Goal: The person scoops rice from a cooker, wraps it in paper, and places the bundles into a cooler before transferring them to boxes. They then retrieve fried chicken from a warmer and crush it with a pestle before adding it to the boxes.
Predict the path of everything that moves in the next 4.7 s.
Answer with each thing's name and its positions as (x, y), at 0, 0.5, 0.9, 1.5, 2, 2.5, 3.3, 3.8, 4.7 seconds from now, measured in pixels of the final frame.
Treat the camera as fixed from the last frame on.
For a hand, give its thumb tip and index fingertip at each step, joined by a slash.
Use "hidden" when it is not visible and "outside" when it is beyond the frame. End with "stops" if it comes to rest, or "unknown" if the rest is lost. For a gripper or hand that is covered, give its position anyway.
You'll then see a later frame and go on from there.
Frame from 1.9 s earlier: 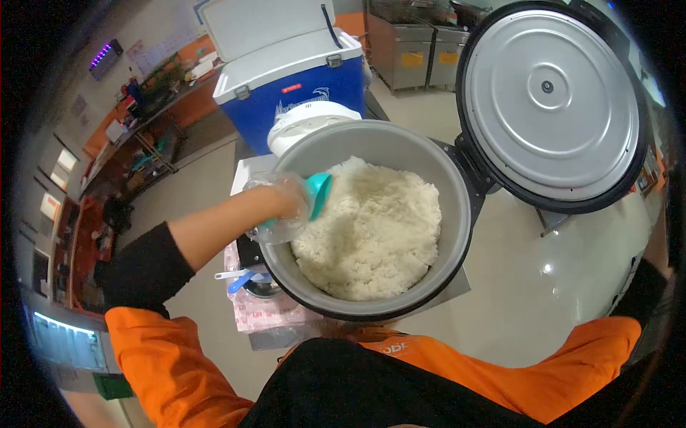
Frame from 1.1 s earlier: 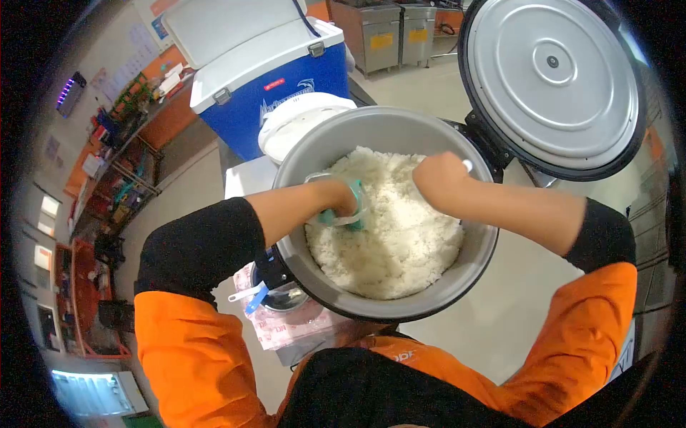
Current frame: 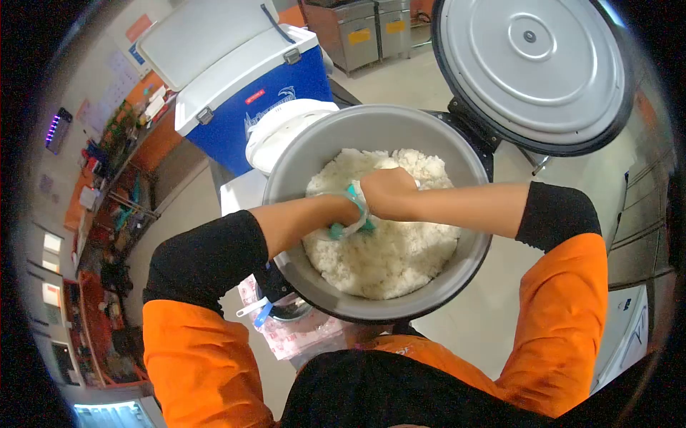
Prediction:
teal rice scoop: (354, 210) (335, 191) (337, 213) (332, 205) (350, 220) (342, 222) (350, 225) (322, 211) (189, 288)
white rice paddle: (416, 184) (365, 155) (360, 172) (405, 171) (353, 170) (360, 165) (381, 159) (516, 82) hidden
large black rice cooker lid: (533, 60) (533, 60) (533, 60) (533, 60) (533, 60) (533, 60) (533, 60) (533, 60) (508, 36)
round portion of white rice: hidden (344, 161) (344, 185) (345, 177) (367, 208) (360, 207) (369, 198) (337, 180) (168, 266)
left hand: (345, 226)/(342, 225) (345, 205)/(339, 209) (343, 222)/(336, 227) (340, 213)/(334, 219) (357, 235)/(355, 237) (346, 233)/(351, 236) (350, 236)/(358, 237) (328, 221)/(336, 222) (194, 278)/(226, 268)
right hand: (382, 199)/(383, 196) (396, 192)/(374, 159) (388, 183)/(371, 170) (442, 199)/(427, 186) (393, 183)/(382, 170) (394, 185)/(388, 183) (419, 189)/(404, 177) (574, 158)/(561, 121) unknown

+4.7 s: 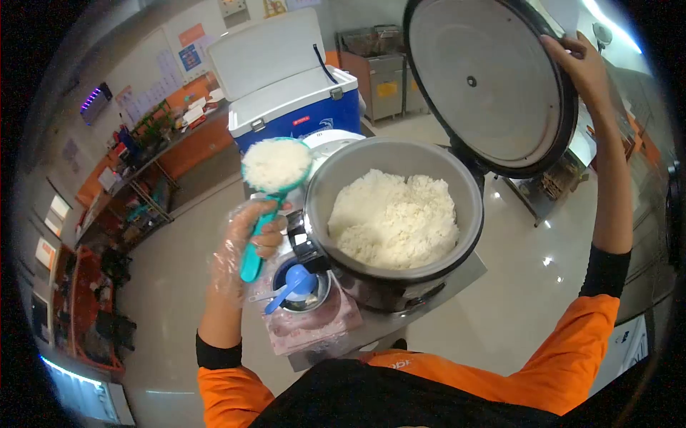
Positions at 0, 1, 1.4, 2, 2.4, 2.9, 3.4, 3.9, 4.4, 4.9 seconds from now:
teal rice scoop: (273, 193) (176, 254) (209, 232) (256, 243) (301, 257) stops
large black rice cooker lid: (488, 83) (377, 188) (368, 197) stops
stack of white wrapping papers: (272, 210) (272, 210) (272, 210) (272, 210) (272, 210) (274, 207) (280, 212) (252, 186) (266, 217) (270, 216)
round portion of white rice: (275, 164) (167, 242) (203, 217) (256, 233) (305, 253) (300, 254) stops
left hand: (264, 203)/(288, 206) (180, 260)/(193, 265) (211, 239)/(220, 243) (260, 250)/(259, 257) (296, 269)/(301, 268) (263, 204)/(269, 203) (252, 203)/(259, 200) (244, 190)/(255, 171) (257, 197)/(261, 196) (266, 220)/(277, 212)
right hand: (546, 45)/(557, 44) (372, 198)/(383, 185) (259, 210)/(265, 173) (233, 261)/(232, 254) (243, 267)/(246, 264) (255, 245)/(259, 243) (248, 225)/(253, 220) (237, 190)/(240, 189) (282, 226)/(288, 221) (288, 225)/(292, 222)

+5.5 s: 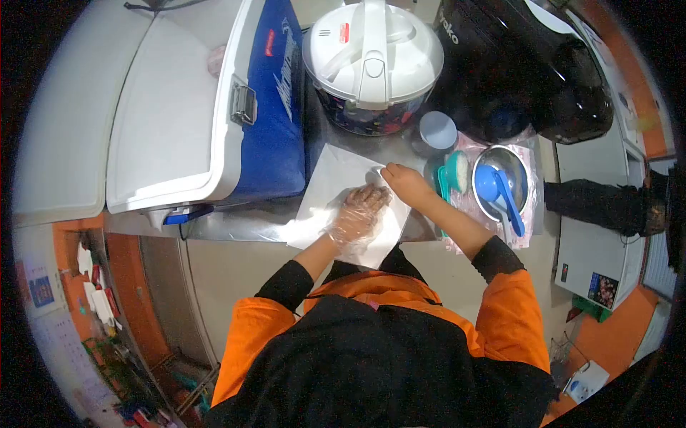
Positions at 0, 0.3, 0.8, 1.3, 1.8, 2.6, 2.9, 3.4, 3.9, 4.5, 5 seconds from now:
stack of white wrapping papers: (349, 205) (348, 206) (348, 207) (348, 205) (351, 203) (349, 205) (347, 204) (346, 206) (339, 210) (345, 209) (336, 214)
left hand: (378, 216)/(387, 195) (385, 218)/(391, 198) (385, 218)/(388, 197) (382, 218)/(388, 193) (379, 198)/(374, 163) (371, 174)/(369, 169) (371, 176)/(368, 171) (363, 180)/(360, 178) (341, 173)/(337, 161) (339, 174)/(337, 162) (349, 169)/(334, 149)
right hand: (392, 183)/(387, 176) (389, 180)/(385, 174) (382, 177)/(378, 174) (380, 163)/(382, 159) (375, 153)/(375, 153) (377, 174)/(379, 164) (381, 172)/(381, 170) (369, 169)/(368, 164) (380, 176)/(383, 173) (384, 189)/(388, 169) (405, 161)/(400, 151)

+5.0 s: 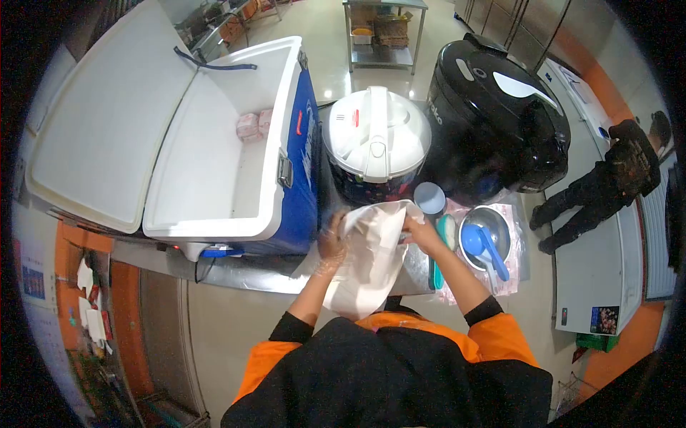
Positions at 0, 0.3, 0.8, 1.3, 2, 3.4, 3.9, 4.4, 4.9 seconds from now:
teal rice scoop: (444, 234) (444, 234) (444, 234) (439, 239) (413, 243) (376, 245) (368, 255) (465, 176) (504, 62)
stack of white wrapping papers: (343, 270) (355, 280) (361, 271) (367, 263) stops
white wrapping paper sheet: (368, 255) (354, 226) (360, 263) (370, 254) (370, 253) (366, 255) (372, 256) stops
round portion of white rice: (451, 230) (451, 230) (451, 230) (450, 233) (412, 234) hidden hidden (363, 249) (363, 249)
left hand: (355, 231)/(343, 215) (344, 270)/(336, 252) (310, 279)/(301, 267) (327, 279)/(321, 276) (365, 278)/(364, 253) (357, 243)/(351, 223) (377, 226)/(388, 217) (359, 200)/(367, 206) (338, 226)/(350, 223)
right hand: (401, 224)/(397, 217) (398, 236)/(393, 212) (397, 303)/(380, 290) (433, 268)/(443, 259) (410, 267)/(416, 265) (386, 262)/(391, 241) (387, 274)/(381, 253) (483, 224)/(488, 199) (520, 69)/(518, 56)

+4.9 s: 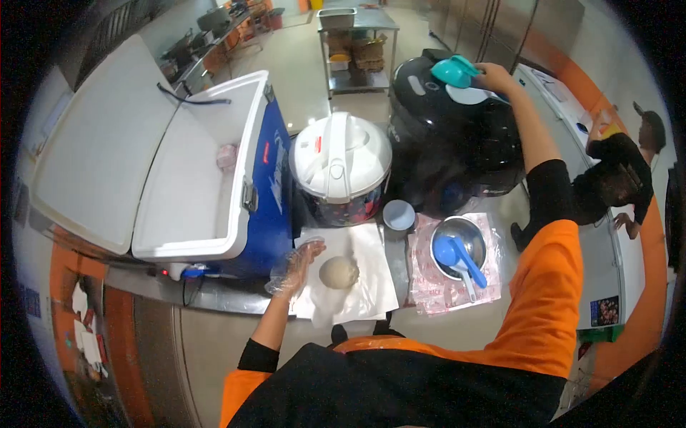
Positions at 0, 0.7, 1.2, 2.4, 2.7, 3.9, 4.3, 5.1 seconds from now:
white wrapping paper sheet: (342, 273) (342, 273) (338, 275) (338, 262) stops
left hand: (306, 246)/(320, 243) (290, 282)/(294, 279) (329, 306)/(331, 294) (356, 300)/(355, 280) (357, 292)/(348, 267) (354, 295)/(349, 269) unknown
right hand: (474, 76)/(472, 63) (372, 315)/(367, 311) (368, 300)/(366, 296) (369, 253)/(373, 253) (362, 239)/(362, 227) (368, 238)/(368, 234) (369, 233)/(371, 227) (368, 230)/(370, 226)

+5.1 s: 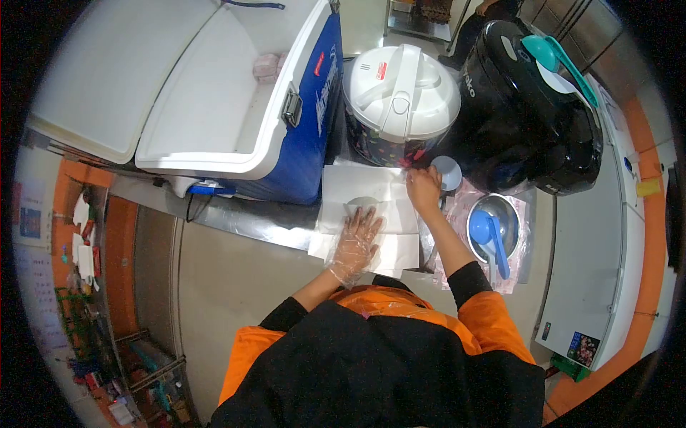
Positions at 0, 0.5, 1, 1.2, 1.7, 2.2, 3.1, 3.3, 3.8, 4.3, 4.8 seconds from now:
white wrapping paper sheet: (366, 202) (364, 204) (368, 220) (368, 222) (367, 216) (365, 219) (377, 210) (376, 205) (378, 214) (376, 217) (363, 213)
right hand: (409, 179)/(412, 175) (389, 194)/(388, 186) (395, 231)/(389, 226) (394, 233)/(390, 225) (389, 226)/(392, 215) (389, 229)/(386, 223) (394, 229)/(393, 222) (398, 219)/(398, 215) (397, 213)/(391, 198) (381, 219)/(381, 205) (367, 214)/(377, 204)

